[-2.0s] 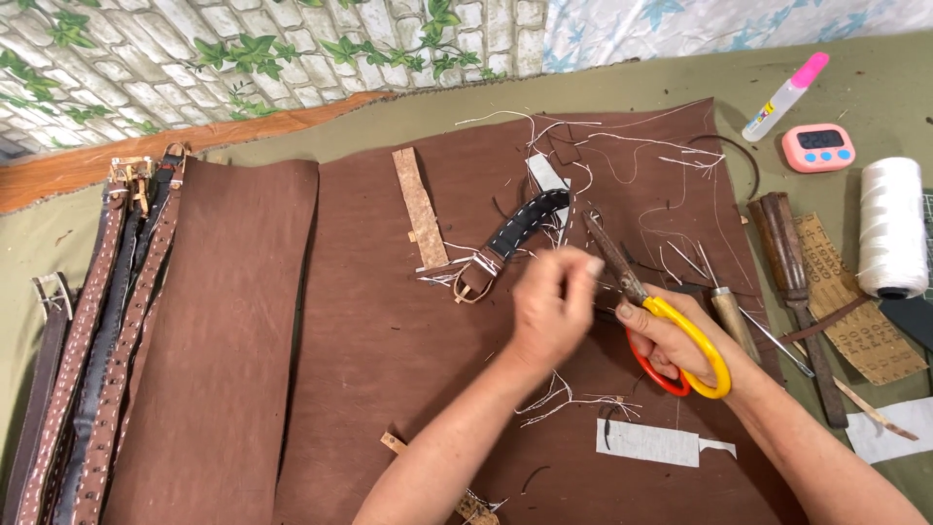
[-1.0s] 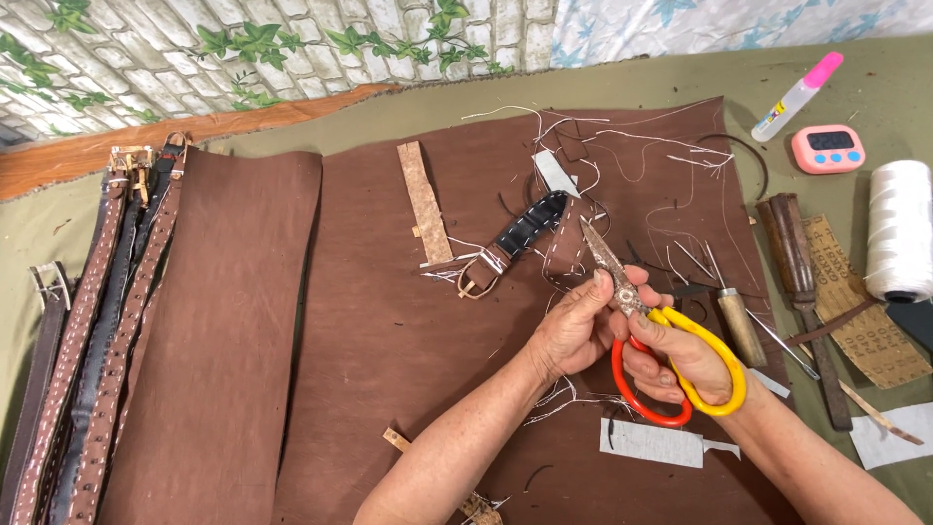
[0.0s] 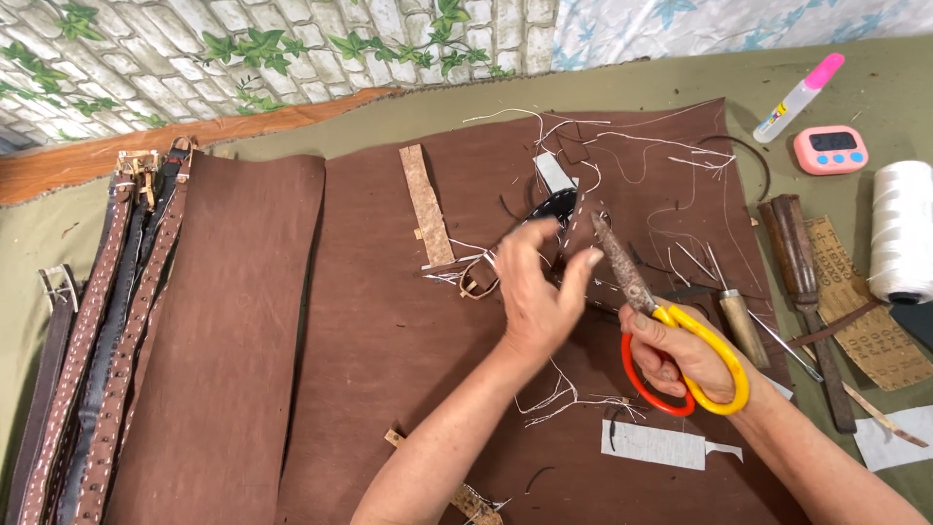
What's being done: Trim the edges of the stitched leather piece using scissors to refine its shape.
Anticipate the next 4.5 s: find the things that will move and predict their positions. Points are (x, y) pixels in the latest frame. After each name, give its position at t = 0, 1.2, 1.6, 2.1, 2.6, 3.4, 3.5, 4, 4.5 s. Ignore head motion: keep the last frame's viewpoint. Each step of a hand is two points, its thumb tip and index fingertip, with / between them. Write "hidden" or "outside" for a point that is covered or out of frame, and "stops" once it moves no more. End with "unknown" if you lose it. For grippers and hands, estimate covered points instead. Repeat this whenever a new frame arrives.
scissors with red and yellow handles: (652, 311) (633, 321) (633, 324) (635, 326) (636, 321) (637, 330) (638, 331) (634, 332) (645, 314)
brown white-stitched leather belt with black backing and buckle: (574, 227) (555, 232) (556, 234) (557, 238) (557, 235) (559, 240) (560, 241) (556, 247) (569, 234)
left hand: (596, 252)/(555, 227) (561, 248)/(560, 229) (559, 256)/(561, 237) (560, 261)/(563, 252) (556, 246)/(563, 233) (558, 260)/(563, 257) (559, 261)/(563, 258) (545, 253)/(546, 231) (568, 235)/(562, 239)
right hand: (627, 314)/(632, 336) (623, 319)/(608, 339) (617, 324)/(607, 350) (626, 330)/(614, 352) (631, 320)/(616, 345) (625, 331)/(616, 356) (620, 334)/(616, 357) (614, 346)/(614, 359) (623, 318)/(624, 343)

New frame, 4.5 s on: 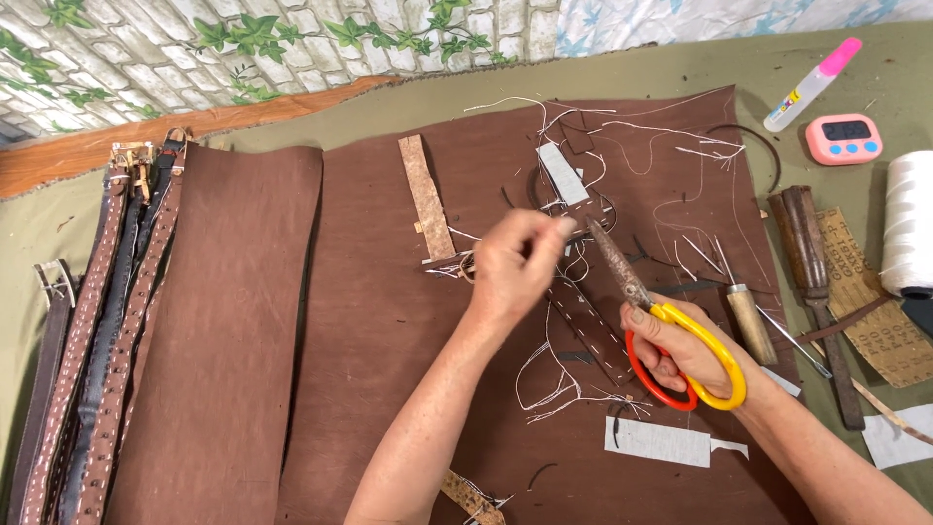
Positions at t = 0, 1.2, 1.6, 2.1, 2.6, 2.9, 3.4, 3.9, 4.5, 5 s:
scissors with red and yellow handles: (647, 305) (640, 312) (631, 321) stops
brown white-stitched leather belt with black backing and buckle: (571, 223) (562, 219) (552, 223) (550, 219) stops
left hand: (570, 224)/(564, 229) (557, 224)/(570, 244) (557, 226)/(549, 235) (555, 226)/(556, 234) (563, 224)/(558, 228) (564, 226)/(558, 225) (560, 227)/(554, 228) (548, 221)/(544, 220) (560, 226)/(553, 219) (565, 234)/(554, 225)
right hand: (625, 309)/(626, 334) (613, 319)/(612, 333) (607, 334)/(605, 341) (619, 323)/(607, 343) (643, 314)/(601, 338) (644, 306)/(602, 346) (642, 310)/(599, 344) (668, 307)/(607, 360) (672, 292)/(619, 376) (670, 293)/(618, 371)

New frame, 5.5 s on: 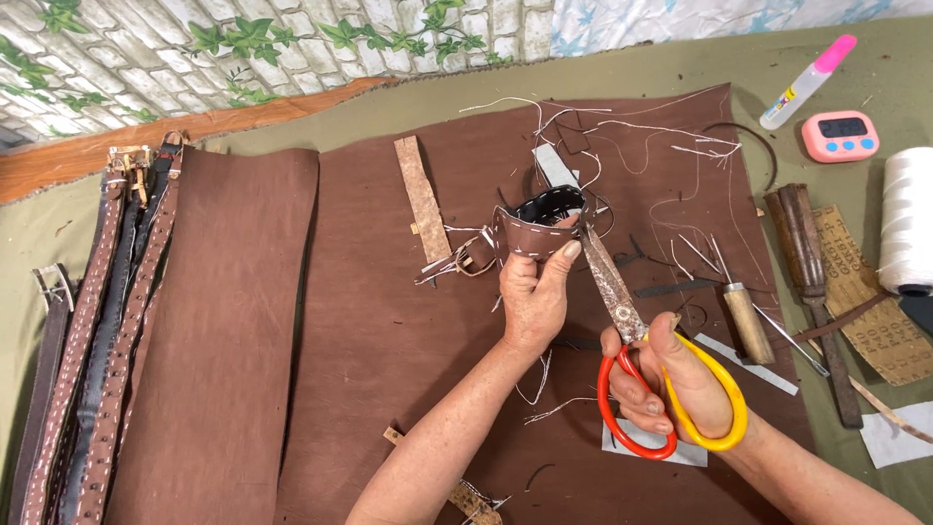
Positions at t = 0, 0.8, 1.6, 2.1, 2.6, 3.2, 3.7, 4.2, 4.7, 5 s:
scissors with red and yellow handles: (633, 332) (633, 329) (641, 330) (639, 325) (635, 327) (644, 314) (635, 323) (631, 329) (637, 326) (639, 325)
brown white-stitched leather belt with black backing and buckle: (542, 238) (548, 227) (549, 216) (547, 211) stops
left hand: (574, 244)/(571, 220) (565, 236)/(573, 249) (559, 229)/(550, 239) (555, 225)/(555, 231) (560, 229)/(549, 250) (557, 219)/(557, 225) (558, 217)/(559, 221) (560, 224)/(553, 242) (552, 218)/(548, 237) (555, 223)/(538, 246)
right hand: (667, 318)/(611, 363) (646, 322)/(613, 360) (628, 335)/(624, 363) (649, 325)/(617, 350) (626, 336)/(617, 357) (653, 312)/(617, 329) (655, 315)/(604, 340) (645, 332)/(607, 353) (654, 331)/(611, 350) (650, 329)/(615, 350)

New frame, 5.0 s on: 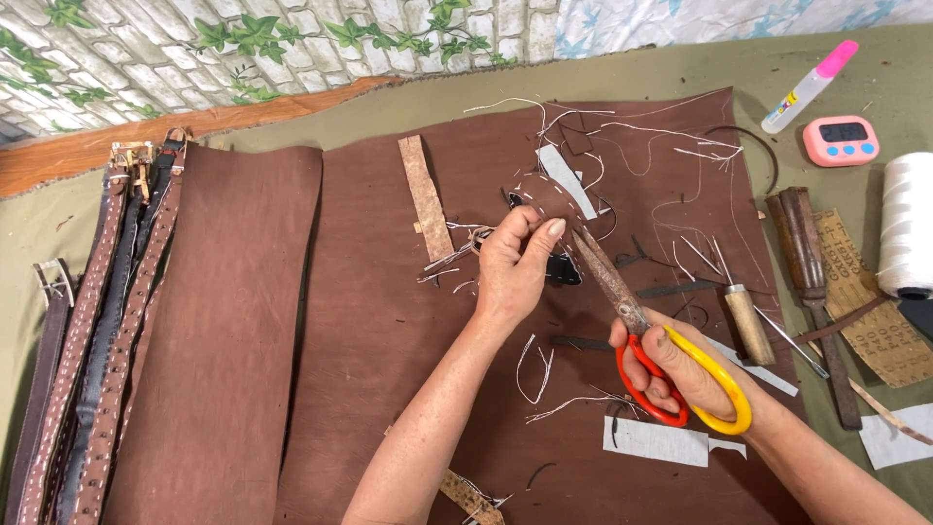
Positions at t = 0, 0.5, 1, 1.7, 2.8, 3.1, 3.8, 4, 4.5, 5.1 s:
scissors with red and yellow handles: (639, 325) (642, 333) (625, 355) (649, 389) (632, 424) (637, 426) (659, 441) (659, 445) (654, 448) (664, 457)
brown white-stitched leather belt with black backing and buckle: (554, 207) (548, 213) (531, 228) (541, 277) (537, 294) (533, 301) (547, 307) stops
left hand: (556, 223)/(539, 246) (561, 236)/(535, 261) (543, 255)/(524, 278) (538, 279)/(532, 299) (539, 317)/(539, 328) (534, 317)/(538, 331) (542, 317)/(550, 318) (549, 317)/(555, 322) (542, 323)/(546, 329) (543, 319)/(545, 325)
right hand: (649, 329)/(614, 350) (642, 337)/(621, 359) (654, 343)/(604, 384) (646, 397)/(630, 407) (621, 447)/(615, 444) (626, 442)/(617, 445) (653, 463)/(633, 452) (647, 460)/(632, 457) (640, 462)/(630, 465) (668, 493)/(636, 475)

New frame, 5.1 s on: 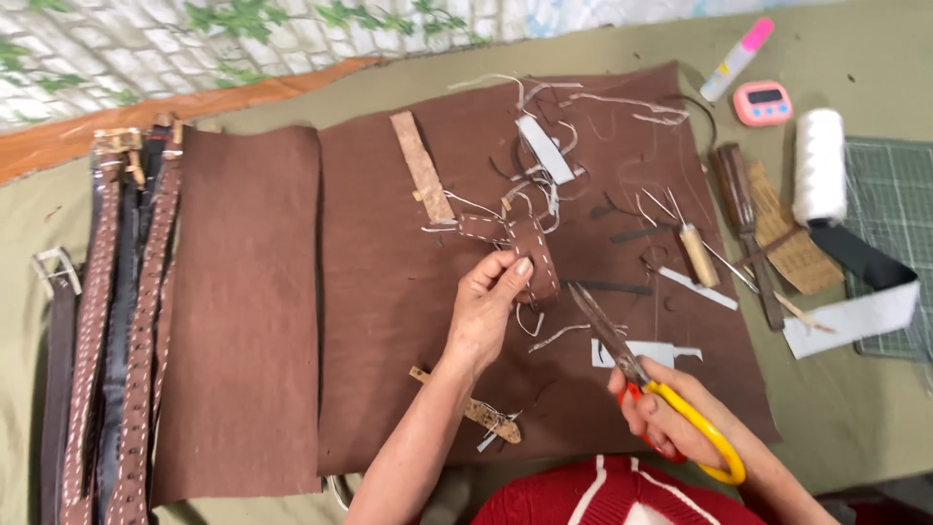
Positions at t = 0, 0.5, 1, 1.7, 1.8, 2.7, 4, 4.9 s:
scissors with red and yellow handles: (637, 375) (611, 366) (610, 366) (610, 359) (609, 358) (604, 369) (614, 332) (595, 327)
brown white-stitched leather belt with black backing and buckle: (532, 255) (523, 253) (522, 251) (515, 249) (514, 248) (519, 247) (522, 226) (512, 222)
left hand: (528, 263)/(530, 269) (521, 265)/(526, 263) (522, 268)/(527, 266) (500, 251)/(500, 254) (503, 251)/(501, 254) (507, 254)/(504, 255) (522, 239)/(519, 254) (516, 239)/(508, 253)
right hand: (642, 403)/(615, 393) (611, 382)/(593, 386) (612, 377)/(591, 385) (622, 376)/(590, 383) (615, 376)/(588, 379) (597, 360)/(582, 382) (600, 360)/(619, 354) (571, 350)/(604, 339)

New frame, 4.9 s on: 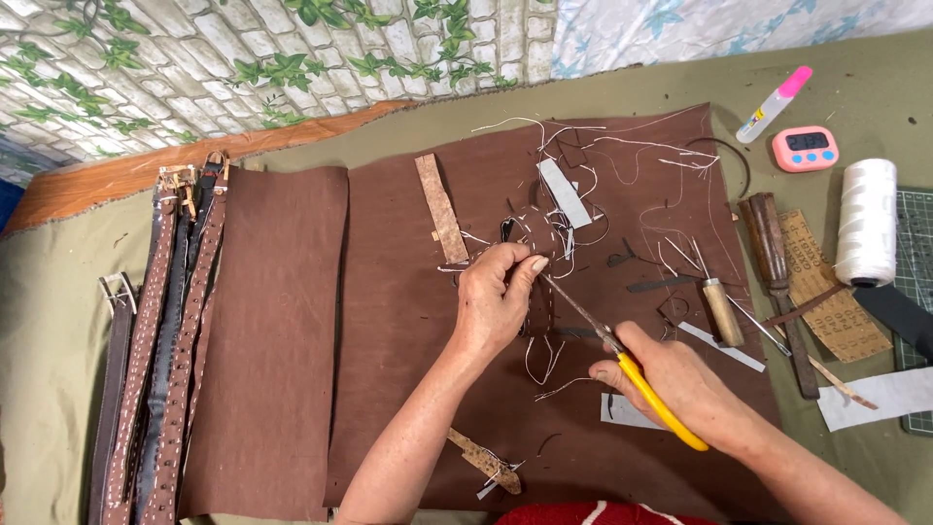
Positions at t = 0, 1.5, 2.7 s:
right hand: (592, 373)/(627, 364) (613, 369)/(585, 380) (598, 374)/(591, 372)

